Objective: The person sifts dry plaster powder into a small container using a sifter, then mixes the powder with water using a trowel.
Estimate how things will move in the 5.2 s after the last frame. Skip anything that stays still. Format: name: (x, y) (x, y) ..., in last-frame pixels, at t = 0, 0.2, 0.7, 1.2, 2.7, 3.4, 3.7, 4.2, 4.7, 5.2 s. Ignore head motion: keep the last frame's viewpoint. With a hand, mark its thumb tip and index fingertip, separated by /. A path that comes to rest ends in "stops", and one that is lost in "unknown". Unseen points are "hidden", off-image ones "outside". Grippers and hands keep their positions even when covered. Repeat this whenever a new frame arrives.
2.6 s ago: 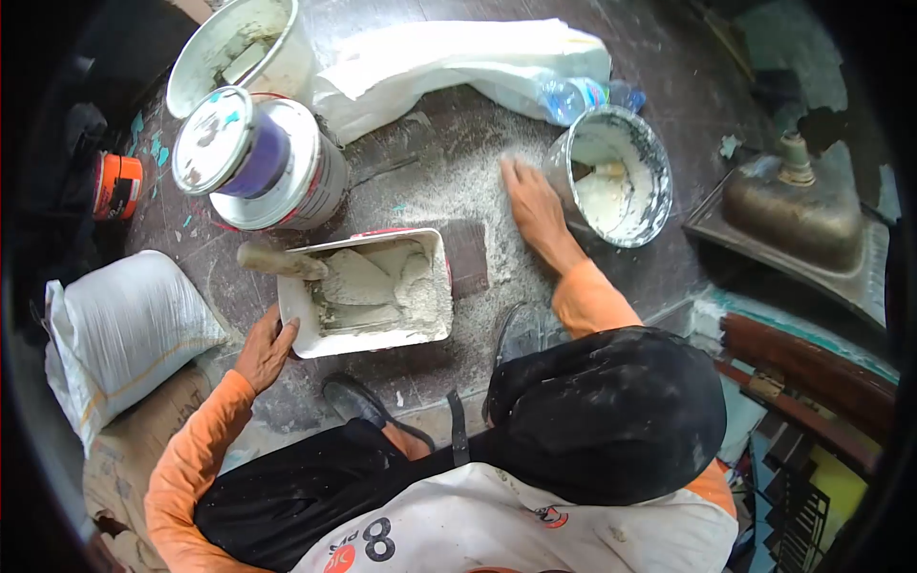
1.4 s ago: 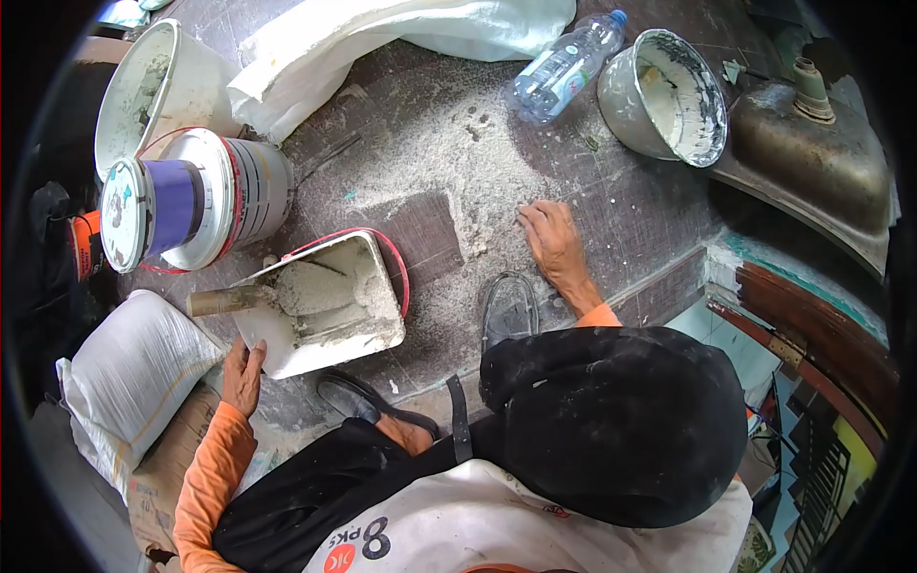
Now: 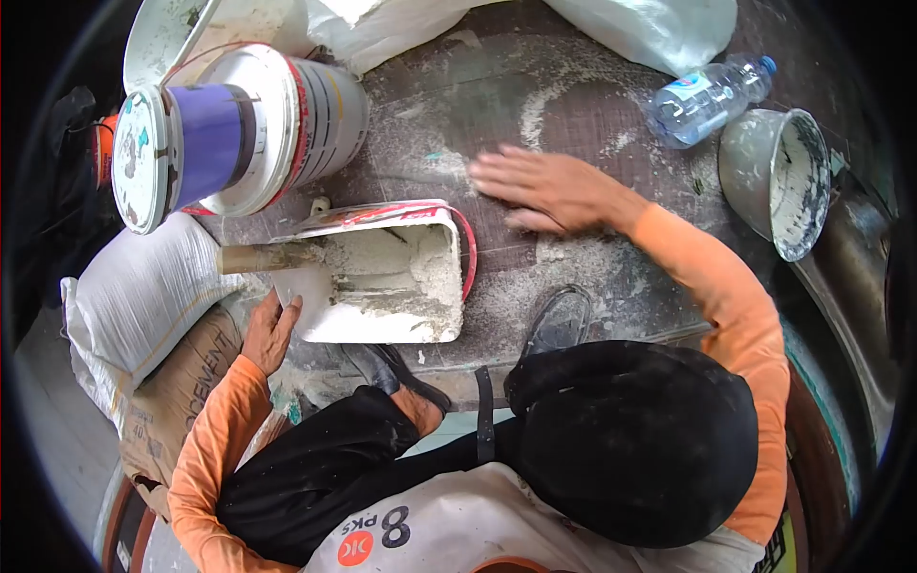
white rectangular plastic tub: (372, 275) (374, 276) (370, 272) (390, 271) (361, 263) (362, 272) (367, 283) (366, 278) (370, 279) (376, 300)
left hand: (294, 301)/(295, 288) (295, 301)/(297, 289) (294, 296)/(295, 283) (306, 306)/(308, 298) (277, 296)/(281, 286) (279, 308)/(282, 300) (284, 318)/(285, 314) (283, 314)/(286, 305) (285, 315)/(287, 305) (305, 326)/(285, 265)
right hand: (512, 214)/(480, 173) (522, 208)/(493, 165) (559, 264)/(560, 187) (564, 204)/(571, 211) (530, 310)/(517, 273) (519, 240)/(539, 230) (504, 238)/(498, 231) (581, 250)/(577, 220) (542, 264)/(522, 236) (435, 345)/(382, 340)

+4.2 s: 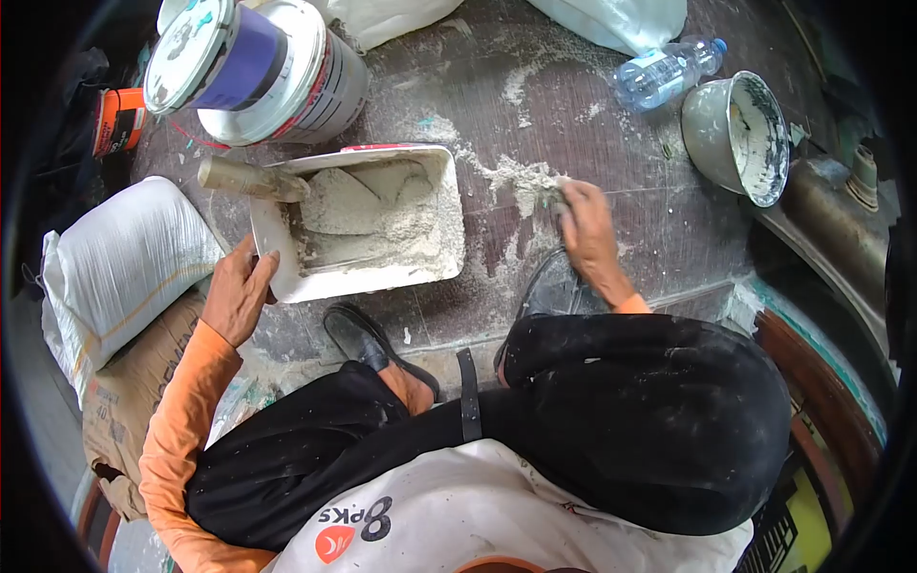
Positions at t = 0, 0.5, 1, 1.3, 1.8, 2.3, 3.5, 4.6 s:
white rectangular plastic tub: (360, 222) (364, 222) (376, 216) (408, 187) (455, 171) (461, 169) (515, 85) (516, 76)
wooden-handled trowel: (304, 192) (304, 192) (304, 192) (417, 137) (536, 166) (545, 181) (583, 141) (614, 71)
left hand: (273, 250)/(274, 250) (275, 250)/(275, 251) (299, 241)/(288, 181) (339, 195)/(323, 110) (427, 153)/(398, 68) (456, 177)/(399, 71) (491, 82)/(445, 27) (505, 78)/(440, 22)
right hand: (565, 205)/(559, 174) (529, 218)/(510, 189) (440, 239)/(390, 213) (469, 105)/(424, 71) (595, 230)/(572, 186) (601, 233)/(583, 193) (626, 187)/(623, 160) (665, 126)/(662, 105)

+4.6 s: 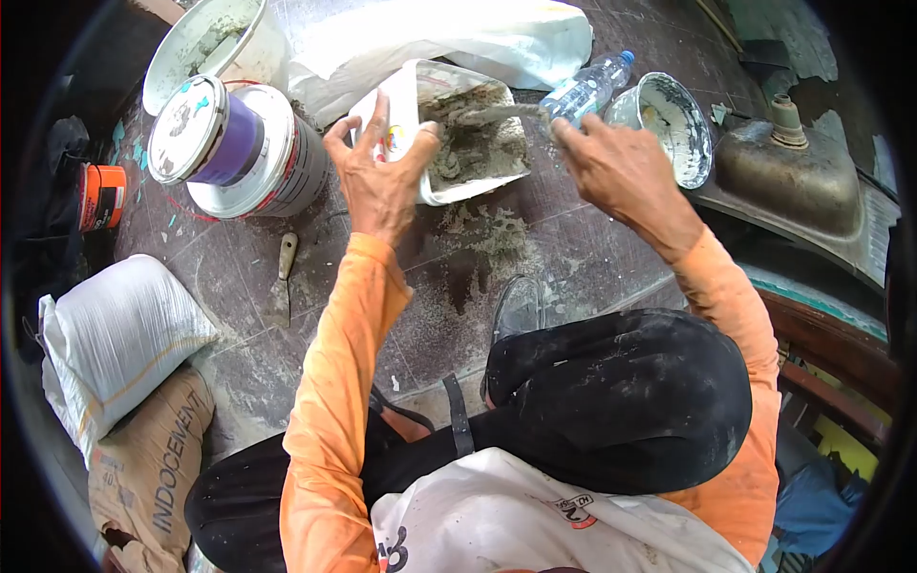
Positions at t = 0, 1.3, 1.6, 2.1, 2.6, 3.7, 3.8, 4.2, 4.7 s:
white rectangular plastic tub: (447, 133) (442, 139) (448, 145) (449, 149) (450, 155) (464, 142) (464, 137) (461, 139) (475, 150)
wooden-handled trowel: (526, 110) (513, 150) (522, 117) (534, 176) (511, 169) (540, 154) (532, 170) (526, 96) (544, 172)
left hand: (438, 136)/(383, 98) (408, 145)/(355, 114) (442, 152)/(378, 107) (419, 153)/(370, 114) (411, 171)/(370, 123) (444, 146)/(398, 96) (440, 143)/(398, 96) (441, 146)/(400, 99) (444, 150)/(400, 102)
right hand: (573, 143)/(568, 127) (555, 172)/(540, 146) (562, 161)/(556, 132) (571, 200)/(576, 189) (543, 184)/(558, 185) (586, 187)/(578, 164) (571, 185)/(575, 173) (570, 125)/(577, 124) (585, 193)/(591, 191)

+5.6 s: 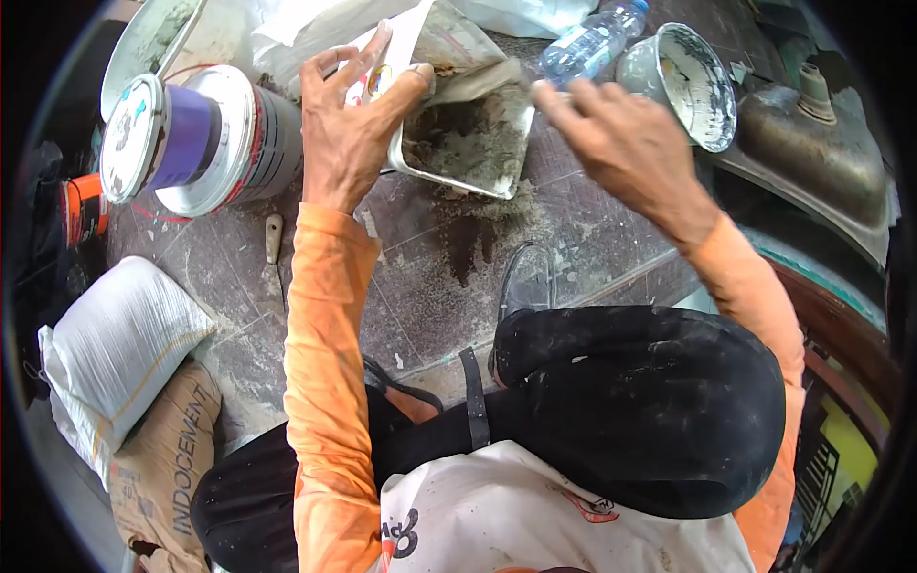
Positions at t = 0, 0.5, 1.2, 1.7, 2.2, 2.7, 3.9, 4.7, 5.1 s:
white rectangular plastic tub: (450, 103) (451, 100) (459, 108) (459, 112) (465, 106) (459, 112) (484, 127) (493, 118) (495, 119)
wooden-handled trowel: (513, 72) (534, 120) (537, 165) (530, 78) (543, 166) (547, 169) (555, 135) (586, 169) (571, 122)
left hand: (419, 81)/(383, 39) (453, 89)/(388, 49) (449, 107)/(401, 60) (436, 108)/(389, 65) (450, 104)/(400, 58) (425, 105)/(383, 64) (435, 117)/(408, 70) (454, 105)/(415, 60) (471, 112)/(432, 67)
right hand: (578, 129)/(556, 104) (590, 163)/(574, 129) (575, 203)/(578, 184) (575, 132)/(575, 115) (582, 192)/(580, 171) (592, 207)/(579, 175) (616, 164)/(593, 149) (621, 230)/(621, 196) (615, 170)/(605, 139)

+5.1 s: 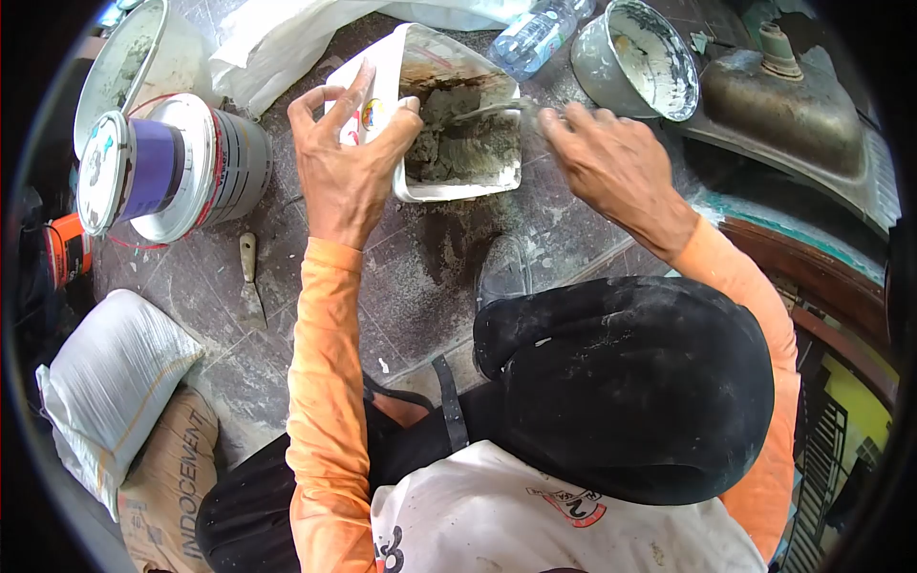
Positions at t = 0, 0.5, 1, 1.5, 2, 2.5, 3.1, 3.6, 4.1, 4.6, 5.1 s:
white rectangular plastic tub: (438, 112) (436, 116) (446, 119) (441, 119) (468, 127) (460, 125) (464, 124) (463, 124) (479, 135) (480, 137) (420, 135)
wooden-handled trowel: (519, 105) (516, 151) (521, 135) (516, 154) (532, 138) (527, 137) (529, 135) (534, 101) (546, 178) (561, 154) (474, 110)
left hand: (412, 108)/(372, 70) (413, 114)/(364, 72) (424, 121)/(383, 74) (410, 117)/(373, 75) (451, 128)/(417, 74) (456, 130)/(406, 77) (455, 124)/(414, 71) (442, 132)/(397, 80) (449, 149)/(417, 83) (444, 151)/(407, 84) (358, 111)/(350, 68)
right hand: (569, 146)/(555, 118) (552, 185)/(551, 160) (546, 152)/(558, 142) (569, 189)/(554, 160) (561, 165)/(568, 162) (557, 164)/(556, 141) (554, 158)/(557, 142) (579, 133)/(570, 110) (580, 209)/(587, 189) (588, 186)/(592, 180) (539, 142)/(503, 121)

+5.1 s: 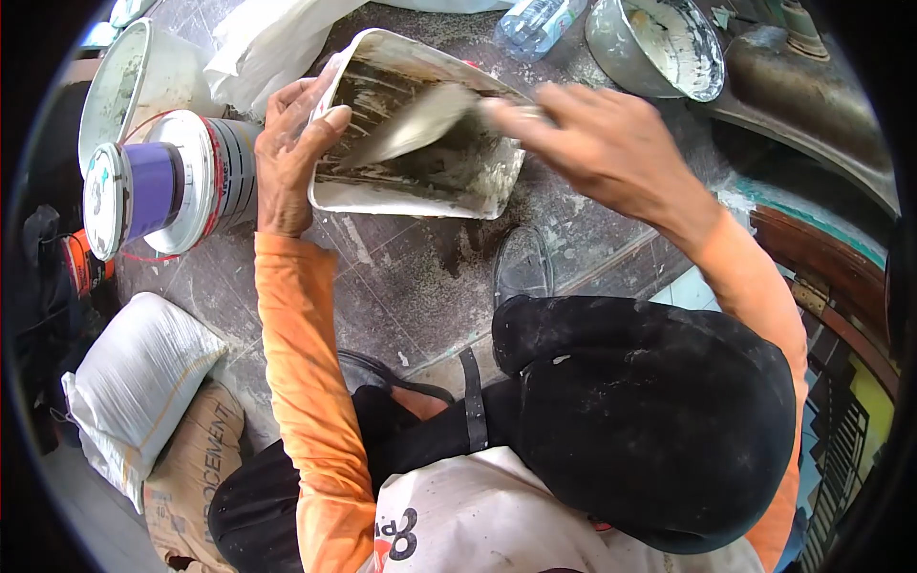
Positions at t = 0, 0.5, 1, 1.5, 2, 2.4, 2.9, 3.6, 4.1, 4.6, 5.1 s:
white rectangular plastic tub: (415, 132) (406, 132) (407, 133) (415, 129) (421, 124) (451, 112) (458, 115) (464, 121) (466, 121) (465, 118) (482, 119)
wooden-handled trowel: (470, 100) (452, 116) (493, 140) (451, 98) (536, 149) (540, 136) (539, 135) (566, 161) (580, 129) (580, 113) (550, 179)
left hand: (343, 114)/(336, 68) (324, 108)/(320, 77) (327, 111)/(320, 84) (346, 97)/(333, 69) (373, 94)/(338, 66) (436, 113)/(378, 71) (450, 115)/(399, 67) (439, 111)/(386, 73) (451, 116)/(412, 66) (449, 119)/(403, 71) (465, 117)/(415, 65)
right hand: (545, 132)/(503, 111) (528, 144)/(486, 120) (545, 162)/(503, 131) (526, 149)/(485, 116) (598, 189)/(566, 149) (580, 172)/(573, 144) (573, 161)/(568, 138) (612, 211)/(606, 177) (640, 175)/(624, 149) (621, 177)/(609, 142) (587, 222)/(593, 197)

